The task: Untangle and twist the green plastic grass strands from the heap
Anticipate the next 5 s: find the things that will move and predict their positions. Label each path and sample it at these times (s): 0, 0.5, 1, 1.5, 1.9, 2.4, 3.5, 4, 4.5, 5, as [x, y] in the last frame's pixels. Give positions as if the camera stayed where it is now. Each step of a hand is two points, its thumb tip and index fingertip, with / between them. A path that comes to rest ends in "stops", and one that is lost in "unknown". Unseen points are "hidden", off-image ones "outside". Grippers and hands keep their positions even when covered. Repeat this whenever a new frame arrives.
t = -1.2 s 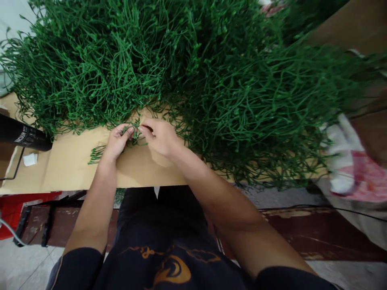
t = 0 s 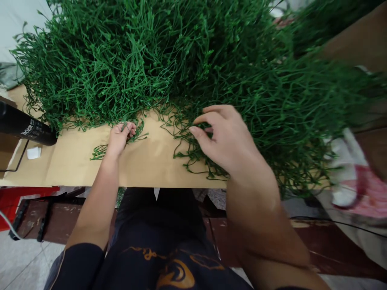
tangled bunch of green plastic grass strands: [126, 135] [127, 134] [127, 133] [127, 133] [126, 133] [128, 132] [127, 142] [137, 158] [135, 160] [129, 146]
left hand: [134, 121]/[134, 128] [134, 118]/[134, 128] [128, 113]/[128, 123] [126, 112]/[129, 122] [127, 114]/[130, 124] [127, 114]/[130, 124] [109, 113]/[117, 119] [132, 134]/[118, 115] [148, 141]/[147, 147] [132, 131]/[134, 136]
right hand: [189, 129]/[192, 126] [133, 136]/[136, 135] [135, 154]/[131, 162] [154, 133]/[157, 119] [138, 128]/[138, 132] [141, 125]/[139, 129] [184, 110]/[181, 119] [175, 111]/[173, 119] [187, 111]/[182, 122] [211, 115]/[212, 130]

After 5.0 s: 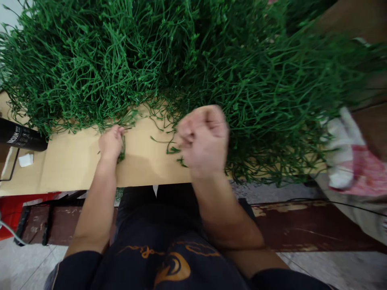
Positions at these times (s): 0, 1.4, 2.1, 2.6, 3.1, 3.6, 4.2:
tangled bunch of green plastic grass strands: [121, 147] [125, 144] [116, 134] [123, 138] [124, 139] [115, 136] [122, 137]
left hand: [123, 131]/[125, 136] [124, 125]/[125, 131] [108, 116]/[111, 122] [122, 116]/[123, 125] [125, 118]/[125, 125] [108, 116]/[110, 121] [122, 117]/[123, 127]
right hand: [195, 110]/[199, 125] [143, 143]/[145, 147] [161, 163]/[168, 174] [145, 129]/[154, 102] [142, 135]/[142, 135] [152, 148]/[156, 155] [132, 129]/[135, 136]

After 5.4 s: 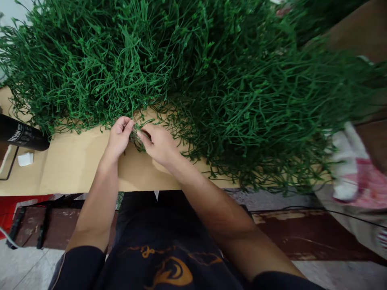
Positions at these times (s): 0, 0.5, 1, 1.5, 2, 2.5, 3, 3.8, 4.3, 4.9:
tangled bunch of green plastic grass strands: [135, 137] [140, 135] [145, 137] [147, 145] [139, 135] [146, 139] [145, 141] [145, 138] [141, 139] [142, 137]
green plastic grass strand: hidden hidden hidden [162, 129] [254, 144] hidden hidden hidden hidden hidden
left hand: [136, 118]/[131, 126] [141, 122]/[134, 132] [144, 124]/[141, 131] [150, 128]/[145, 138] [139, 122]/[136, 130] [148, 123]/[142, 133] [146, 126]/[144, 133] [144, 121]/[141, 130] [145, 121]/[141, 126] [141, 116]/[141, 123]
right hand: [135, 133]/[141, 139] [146, 125]/[152, 138] [149, 143]/[156, 155] [169, 123]/[162, 135] [240, 127]/[221, 159] [154, 131]/[156, 126] [159, 121]/[152, 129] [165, 127]/[173, 115] [146, 142]/[153, 148] [143, 145]/[148, 147]

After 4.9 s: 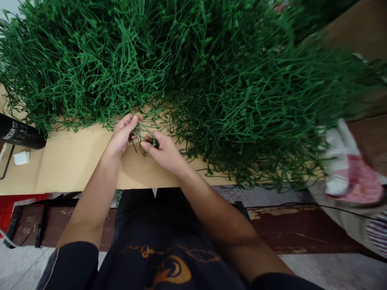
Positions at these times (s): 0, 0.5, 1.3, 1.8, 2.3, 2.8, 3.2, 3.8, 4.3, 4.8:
tangled bunch of green plastic grass strands: [140, 135] [142, 135] [134, 127] [135, 129] [134, 130] [126, 125] [132, 129] [130, 135] [114, 137] [114, 124]
green plastic grass strand: hidden hidden hidden hidden [142, 133] [137, 152] [193, 105] [196, 99] hidden hidden
left hand: [139, 114]/[139, 121] [144, 121]/[139, 119] [133, 114]/[131, 115] [136, 116]/[133, 116] [138, 118]/[137, 119] [129, 114]/[129, 116] [139, 116]/[140, 121] [138, 116]/[143, 128] [89, 105]/[101, 127] [99, 111]/[111, 114]
right hand: [141, 143]/[146, 145] [144, 142]/[152, 148] [159, 129]/[170, 110] [141, 137]/[145, 133] [141, 139]/[143, 145] [137, 167]/[138, 173] [183, 122]/[180, 126] [195, 112]/[189, 111] [141, 139]/[128, 130] [138, 128]/[139, 133]

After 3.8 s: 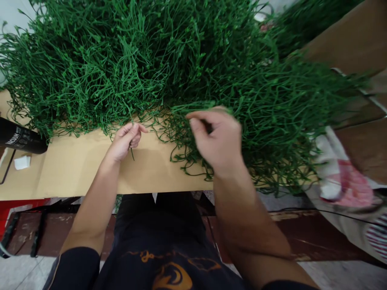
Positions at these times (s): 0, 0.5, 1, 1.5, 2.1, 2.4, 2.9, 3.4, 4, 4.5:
tangled bunch of green plastic grass strands: [131, 140] [116, 142] [116, 130] [127, 130] [129, 130] [122, 137] [118, 145] [114, 138] [121, 132] [102, 133]
green plastic grass strand: hidden hidden hidden hidden hidden [135, 140] [129, 160] hidden hidden hidden
left hand: [139, 122]/[144, 133] [93, 112]/[104, 132] [103, 117]/[113, 120] [135, 123]/[128, 125] [119, 115]/[123, 119] [104, 115]/[113, 116] [110, 118]/[110, 124] [105, 114]/[108, 120] [118, 114]/[116, 117] [97, 117]/[92, 120]
right hand: [193, 119]/[187, 118] [142, 144]/[129, 136] [138, 134]/[140, 138] [139, 141]/[140, 139] [140, 138]/[141, 137] [143, 145]/[143, 152] [136, 167]/[143, 174] [211, 119]/[217, 109] [128, 146]/[135, 152] [132, 184]/[135, 194]

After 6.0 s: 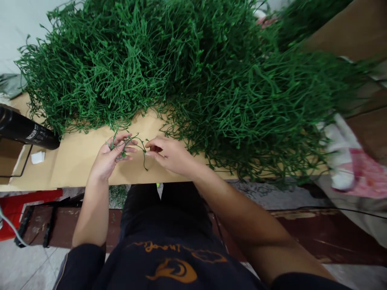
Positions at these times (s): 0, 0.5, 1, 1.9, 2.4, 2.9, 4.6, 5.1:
tangled bunch of green plastic grass strands: [126, 147] [116, 157] [88, 204] hidden hidden hidden hidden hidden
small bunch of green plastic grass strands: hidden hidden hidden [137, 105] [145, 123] [152, 124] [149, 133] [143, 139]
left hand: [128, 144]/[130, 136] [113, 155]/[117, 153] [89, 208]/[85, 205] [136, 99]/[136, 106] [158, 156]/[158, 158] [156, 138]/[141, 119] [146, 134]/[143, 145] [142, 146]/[136, 159]
right hand: [148, 153]/[146, 151] [149, 156]/[147, 155] [158, 151]/[155, 152] [159, 151]/[155, 152] [148, 137]/[149, 129] [155, 140]/[159, 147] [152, 123]/[146, 120] [141, 126]/[136, 121]

